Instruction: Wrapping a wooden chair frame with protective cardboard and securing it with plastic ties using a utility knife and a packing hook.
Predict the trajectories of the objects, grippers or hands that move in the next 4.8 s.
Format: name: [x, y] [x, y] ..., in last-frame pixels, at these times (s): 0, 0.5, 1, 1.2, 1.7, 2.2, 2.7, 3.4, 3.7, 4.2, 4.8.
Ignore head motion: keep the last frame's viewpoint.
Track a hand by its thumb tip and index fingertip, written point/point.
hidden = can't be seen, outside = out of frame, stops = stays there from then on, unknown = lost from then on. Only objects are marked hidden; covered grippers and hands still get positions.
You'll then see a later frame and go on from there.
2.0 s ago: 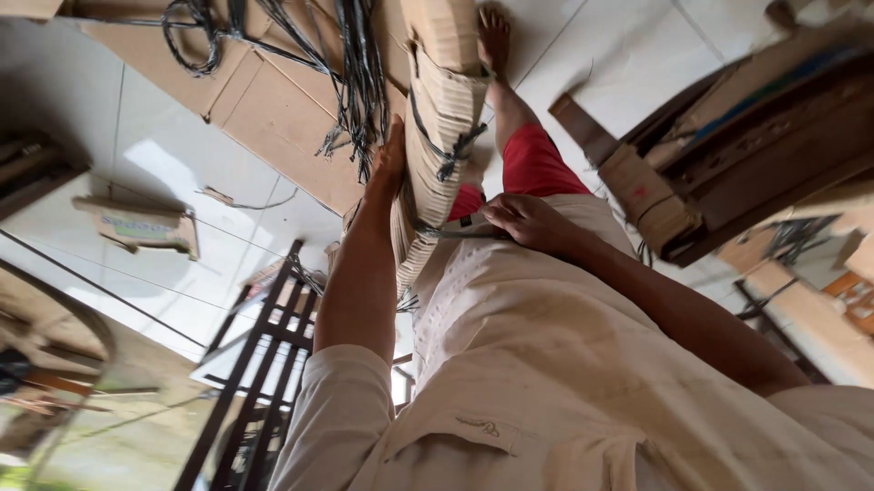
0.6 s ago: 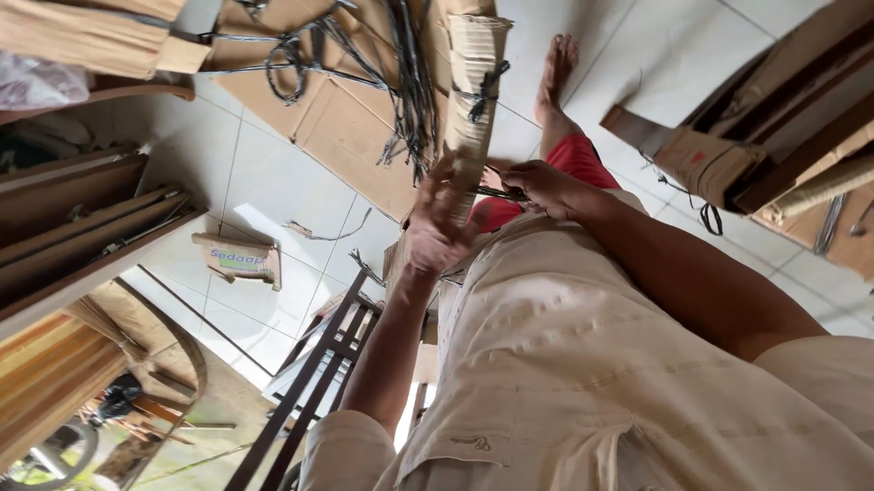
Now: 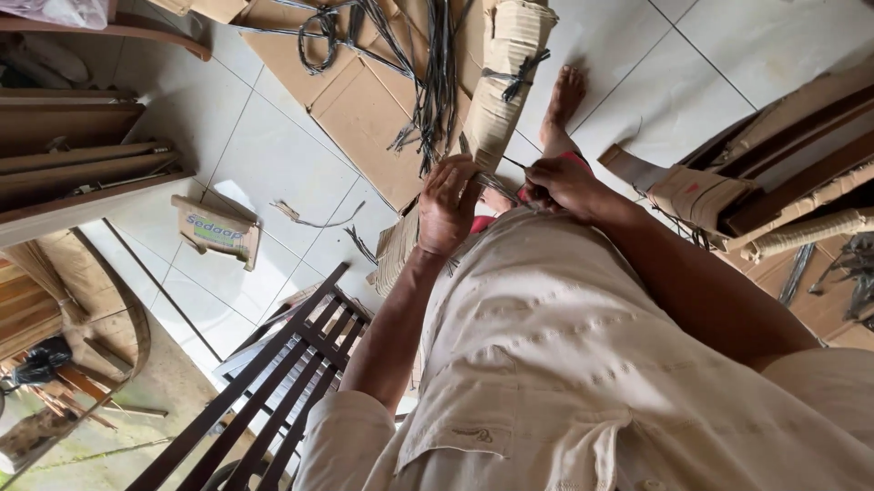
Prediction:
black plastic tie string: [500, 175] [497, 164] [485, 158] [490, 157] [490, 156] [476, 149] [467, 151] [474, 152] [476, 158] [475, 162] [482, 150]
left hand: [482, 175]/[483, 173] [481, 152]/[483, 148] [507, 172]/[497, 177] [505, 168]/[495, 175] [486, 148]/[485, 160] [471, 125]/[475, 152] [471, 136]/[480, 161] [470, 167]/[476, 174] [451, 166]/[449, 171] [452, 163]/[457, 172] [492, 160]/[489, 153]
right hand: [524, 172]/[530, 187] [529, 182]/[534, 193] [497, 168]/[508, 176] [492, 158]/[484, 146] [510, 161]/[510, 158] [477, 164]/[474, 144] [471, 171]/[457, 162] [491, 158]/[496, 161] [516, 155]/[522, 162] [521, 162]/[525, 173] [483, 141]/[487, 147]

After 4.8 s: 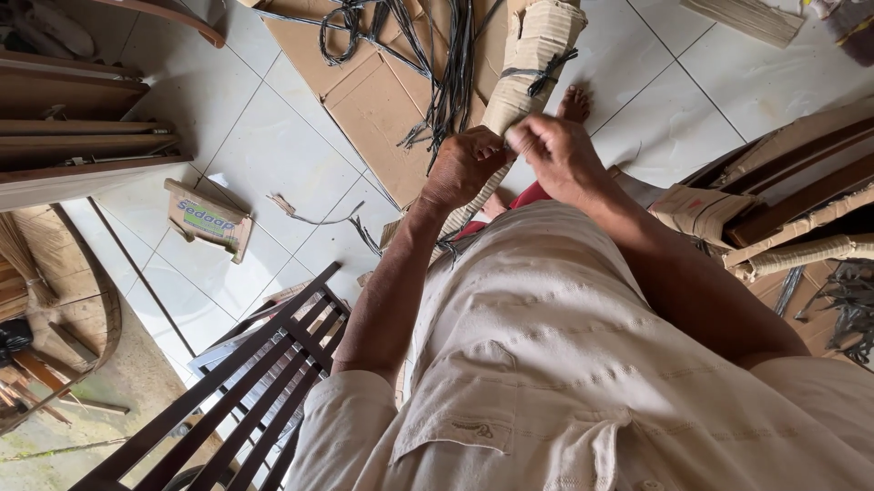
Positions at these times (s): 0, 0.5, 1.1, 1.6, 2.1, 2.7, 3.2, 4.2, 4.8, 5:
black plastic tie string: [505, 145] [503, 141] [498, 135] [500, 129] [498, 135] [494, 134] [513, 148] [508, 157] [501, 139] [493, 126]
left hand: [514, 156]/[510, 150] [511, 146]/[511, 141] [507, 135]/[506, 136] [507, 150]/[489, 115] [501, 157]/[488, 122] [499, 155]/[483, 126] [504, 148]/[509, 130] [478, 141]/[475, 154] [509, 147]/[504, 139] [505, 146]/[501, 145]
right hand: [509, 134]/[511, 142] [518, 145]/[521, 150] [511, 150]/[509, 146] [509, 141]/[515, 141] [512, 141]/[507, 138] [506, 141]/[502, 139] [523, 138]/[524, 144] [531, 151]/[528, 155] [496, 138]/[503, 133] [497, 119]/[486, 106]

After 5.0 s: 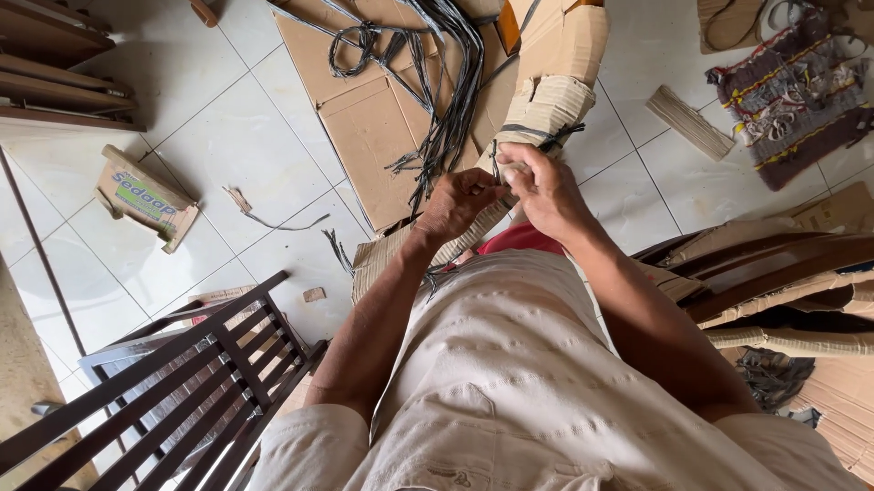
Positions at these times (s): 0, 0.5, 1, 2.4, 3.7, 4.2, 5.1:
black plastic tie string: [498, 175] [490, 175] [496, 176] [498, 188] stops
left hand: [504, 195]/[500, 193] [502, 182]/[493, 186] [496, 192]/[481, 170] [496, 201]/[493, 194] [496, 196]/[490, 200] [496, 208]/[482, 203] [508, 224]/[469, 179]
right hand: [506, 170]/[497, 156] [505, 190]/[500, 181] [501, 185]/[501, 179] [500, 183]/[501, 188] [508, 182]/[514, 186] [531, 191]/[536, 188] [463, 103]/[464, 102]

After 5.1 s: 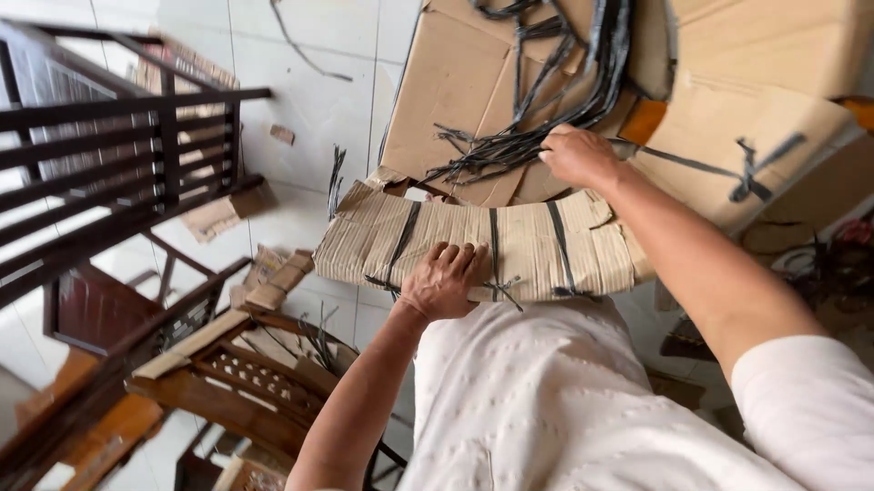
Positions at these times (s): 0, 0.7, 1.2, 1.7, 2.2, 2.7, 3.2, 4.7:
black plastic tie string: hidden [512, 121] [556, 107] [561, 169] [559, 222] [551, 226] [570, 206] [647, 238]
left hand: [479, 301]/[484, 247] [479, 290]/[480, 247] [476, 293]/[485, 248] [484, 311]/[490, 258] [527, 195]/[539, 193] [562, 163]/[566, 173] [457, 115]/[470, 124] [565, 251]/[558, 248]
right hand: [541, 158]/[544, 152] [543, 130]/[537, 130] [585, 124]/[581, 118] [601, 141]/[604, 135] [570, 210]/[574, 192] [557, 227]/[559, 203] [593, 139]/[607, 102] [752, 229]/[724, 237]

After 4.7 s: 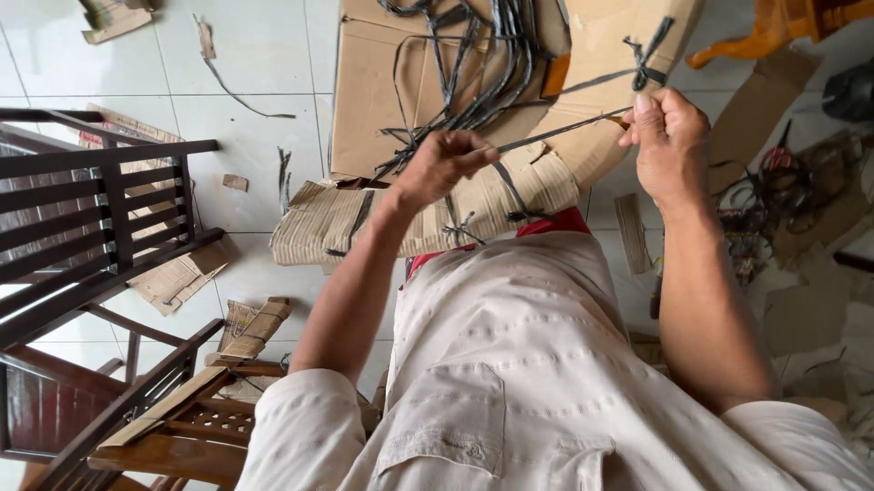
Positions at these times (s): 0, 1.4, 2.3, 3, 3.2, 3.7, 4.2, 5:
black plastic tie string: [563, 130] [537, 173] [637, 161] [622, 170] [623, 159] [618, 142] [601, 123] [598, 141]
left hand: [496, 159]/[491, 162] [497, 154]/[489, 158] [514, 99]/[509, 116] [602, 161]/[617, 152] [612, 166]/[618, 164] [622, 154]/[626, 154] [601, 134]/[601, 128] [594, 143]/[599, 113]
right hand: [644, 95]/[627, 115] [551, 164]/[542, 173] [641, 190]/[636, 201] [646, 183]/[646, 199] [636, 165]/[638, 180] [634, 145]/[622, 146] [612, 149]/[622, 131] [603, 152]/[603, 152]

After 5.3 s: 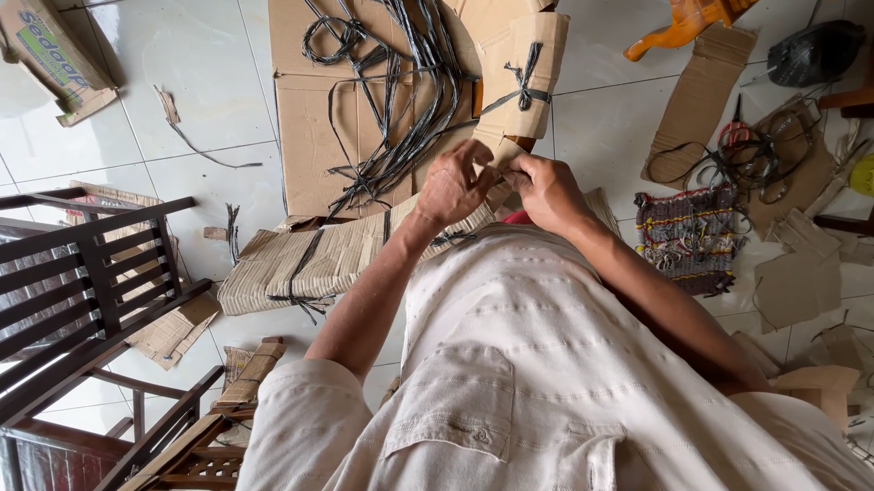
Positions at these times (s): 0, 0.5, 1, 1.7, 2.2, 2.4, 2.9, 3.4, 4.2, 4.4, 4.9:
black plastic tie string: [497, 172] [499, 178] [511, 186] [499, 161] [500, 162] [494, 173] [506, 178] [513, 185] [499, 157] [503, 165] [501, 166]
left hand: [491, 173]/[490, 160] [476, 180]/[467, 180] [503, 157]/[502, 165] [512, 172]/[511, 172] [509, 178]/[506, 167] [484, 160]/[480, 148] [478, 163]/[478, 169] [500, 153]/[497, 163] [509, 164]/[511, 168] [508, 159]/[507, 166] [494, 157]/[496, 159]
right hand: [497, 181]/[496, 182] [530, 184]/[533, 188] [537, 194]/[538, 204] [514, 169]/[505, 154] [503, 159]/[503, 163] [523, 166]/[519, 172] [552, 191]/[546, 196] [540, 183]/[535, 191] [504, 161]/[503, 156] [516, 165]/[513, 162] [509, 171]/[510, 166]

